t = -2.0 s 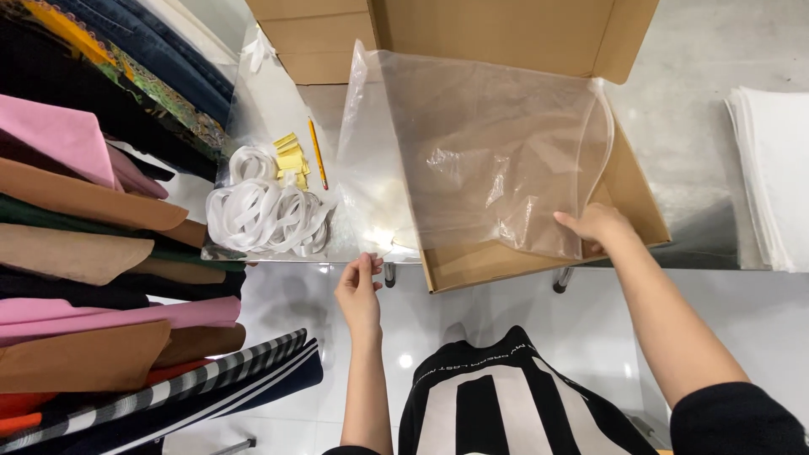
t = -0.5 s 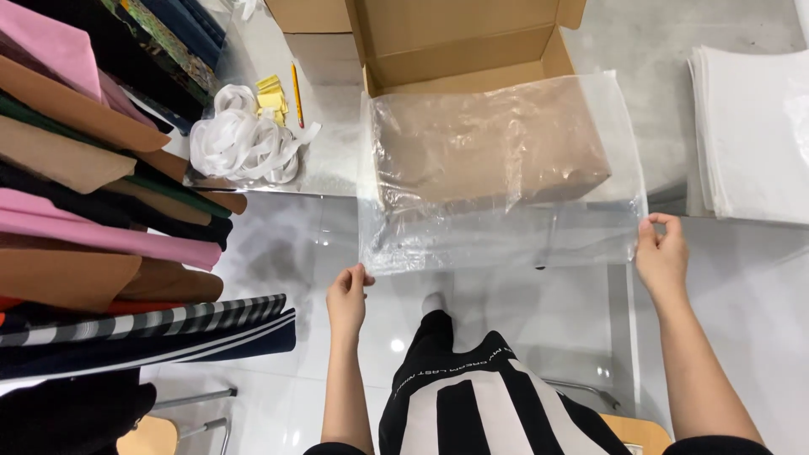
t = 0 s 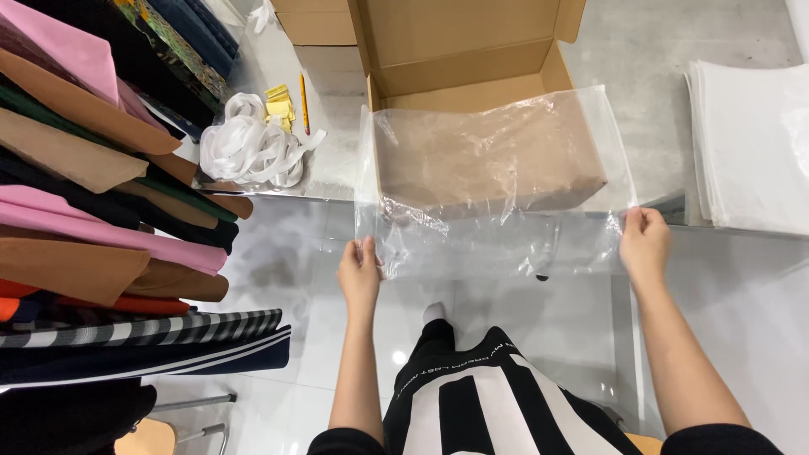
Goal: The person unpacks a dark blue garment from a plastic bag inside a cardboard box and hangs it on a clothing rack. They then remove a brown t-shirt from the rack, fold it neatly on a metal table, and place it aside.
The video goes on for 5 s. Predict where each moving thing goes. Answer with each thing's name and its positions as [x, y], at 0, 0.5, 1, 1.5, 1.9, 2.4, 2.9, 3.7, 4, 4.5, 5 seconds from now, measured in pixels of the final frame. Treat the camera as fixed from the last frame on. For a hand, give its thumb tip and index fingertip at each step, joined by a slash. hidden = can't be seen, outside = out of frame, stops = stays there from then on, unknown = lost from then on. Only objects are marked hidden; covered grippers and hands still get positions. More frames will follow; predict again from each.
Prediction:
clear plastic zip bag: [496, 187] [491, 203] [492, 201] [491, 203] [479, 192] [478, 185] [454, 187] [464, 173] [450, 171] [439, 162] [411, 160]
left hand: [368, 239]/[368, 261] [374, 278]/[374, 274] [355, 228]/[365, 239] [353, 206]/[356, 202] [342, 195]/[342, 191] [329, 182]/[339, 185] [298, 193]/[289, 192] [461, 120]/[463, 124] [433, 105]/[434, 115] [431, 101]/[435, 109] [328, 75]/[336, 79]
right hand: [635, 208]/[627, 215] [627, 218]/[622, 231] [632, 195]/[623, 204] [624, 178]/[613, 186] [615, 175]/[616, 175] [612, 162]/[610, 167] [566, 131]/[561, 139] [467, 110]/[464, 116] [444, 100]/[444, 111] [440, 99]/[440, 115] [465, 120]/[469, 125]

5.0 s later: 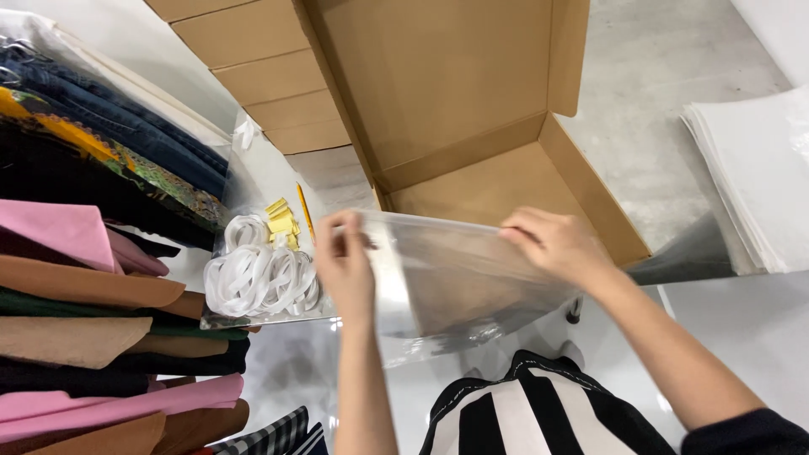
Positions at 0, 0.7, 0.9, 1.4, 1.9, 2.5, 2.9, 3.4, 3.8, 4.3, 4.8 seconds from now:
clear plastic zip bag: [453, 284] [482, 251] [482, 264] [481, 273] [489, 288] [511, 258] [470, 220] [460, 260] [457, 271] [462, 281] [461, 286]
left hand: [350, 218]/[358, 219] [381, 279]/[353, 255] [401, 324]/[384, 303] [407, 336]/[411, 338] [401, 319]/[408, 321] [363, 265]/[375, 259] [329, 234]/[286, 192] [363, 277]/[366, 287] [366, 296]/[372, 297] [379, 328]/[376, 324] [372, 320]/[386, 329]
right hand: [502, 232]/[505, 234] [555, 151]/[553, 156] [558, 182]/[557, 170] [568, 314]/[586, 283] [584, 302]/[583, 296] [672, 202]/[660, 200] [609, 174]/[630, 109] [524, 193]/[525, 187] [529, 200]/[531, 210] [530, 225]/[532, 213] [530, 222]/[541, 210]

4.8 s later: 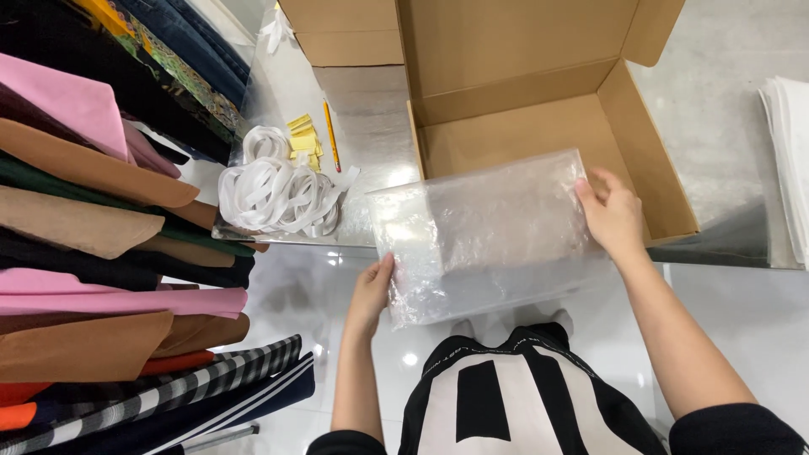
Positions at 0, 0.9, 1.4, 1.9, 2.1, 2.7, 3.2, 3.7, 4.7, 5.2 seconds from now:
clear plastic zip bag: [487, 238] [752, 185] outside outside outside outside stops
left hand: [392, 257]/[403, 269] [628, 173]/[627, 179] outside/[786, 141] [788, 147]/[775, 155] [790, 144]/[777, 156] outside outside outside outside outside
right hand: [577, 182]/[590, 171] outside outside outside outside outside outside outside outside outside

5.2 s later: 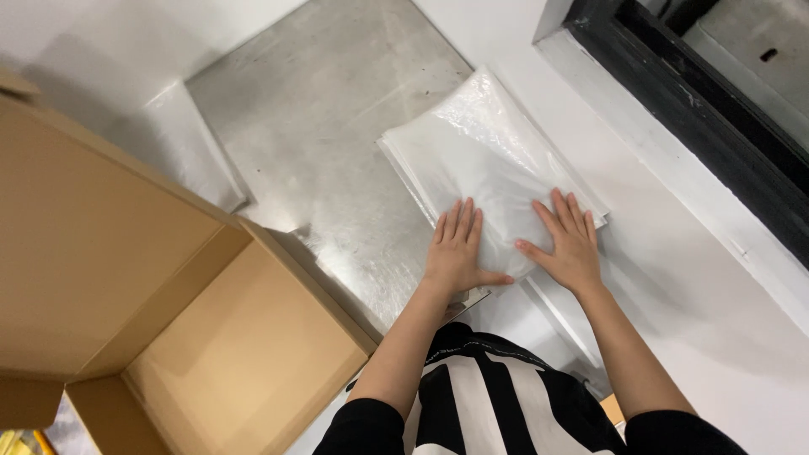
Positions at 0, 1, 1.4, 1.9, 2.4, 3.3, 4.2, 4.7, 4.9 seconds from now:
brown cardboard mailer box: [164, 297] [214, 279] [185, 303] [230, 343] [204, 386] [227, 409] [102, 429] [92, 420] [78, 431]
left hand: [512, 284]/[480, 213] outside outside outside outside outside outside outside outside
right hand: [515, 244]/[533, 203] [126, 227]/[98, 183] [111, 262]/[112, 202] [304, 329]/[310, 326] [373, 393]/[367, 371] [289, 416]/[325, 368] [216, 342]/[232, 319] [193, 349]/[192, 316] [174, 362]/[167, 309]

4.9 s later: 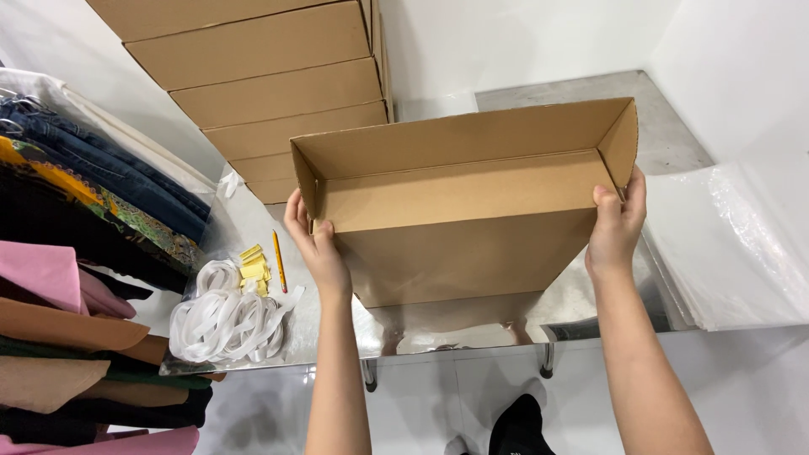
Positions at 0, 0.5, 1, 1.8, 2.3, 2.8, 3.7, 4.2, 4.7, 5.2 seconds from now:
brown cardboard mailer box: [461, 215] [468, 231] [468, 233] [464, 275] [483, 249] [364, 6] outside outside outside hidden
left hand: [326, 222]/[295, 190] [335, 235]/[309, 180] [330, 240]/[321, 212] [370, 363]/[362, 356] [373, 324]/[360, 322] [230, 200]/[172, 210] outside [266, 41]/outside [448, 178]/[437, 158] [584, 322]/[570, 307]
right hand: [594, 185]/[609, 155] [604, 196]/[616, 145] [612, 207]/[610, 166] [572, 340]/[572, 348] [591, 316]/[593, 303] [550, 143]/[572, 108] outside outside [504, 149]/[509, 140] [680, 349]/[681, 346]

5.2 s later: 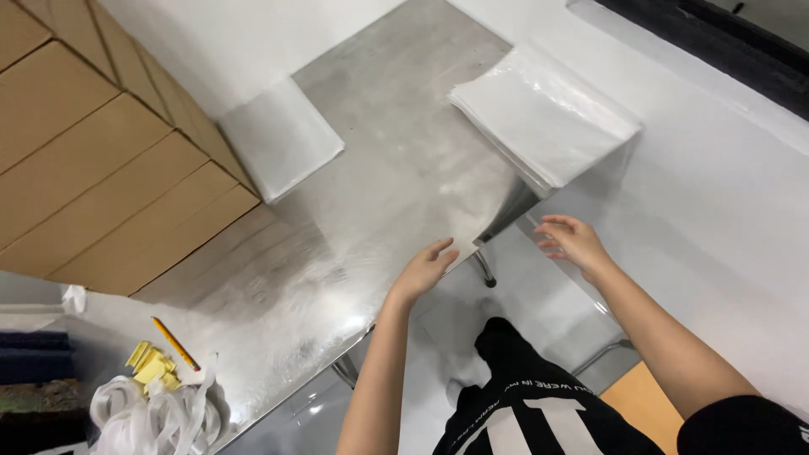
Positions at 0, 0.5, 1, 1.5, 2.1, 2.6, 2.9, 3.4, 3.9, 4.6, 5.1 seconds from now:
stack of clear plastic bags: [546, 116] [546, 116] [550, 100] [548, 97] [491, 141] [368, 75] [279, 68] [291, 134] [277, 122] stops
left hand: [460, 248]/[450, 240] [514, 193]/[515, 192] [550, 147]/[531, 170] [571, 121]/[546, 152] [506, 180]/[481, 201] [377, 150]/[372, 141] [283, 139]/[285, 143] [284, 195]/[300, 208] [267, 182]/[280, 188] [318, 238]/[311, 221] [348, 278]/[332, 265]
right hand: [541, 225]/[543, 221] [627, 176]/[621, 179] [622, 149]/[612, 159] [622, 118]/[598, 136] [559, 150]/[551, 144] [442, 99]/[432, 97] [349, 94]/[350, 90] [347, 149]/[354, 153] [327, 134]/[338, 152] [371, 199]/[360, 191] [389, 214]/[372, 205]

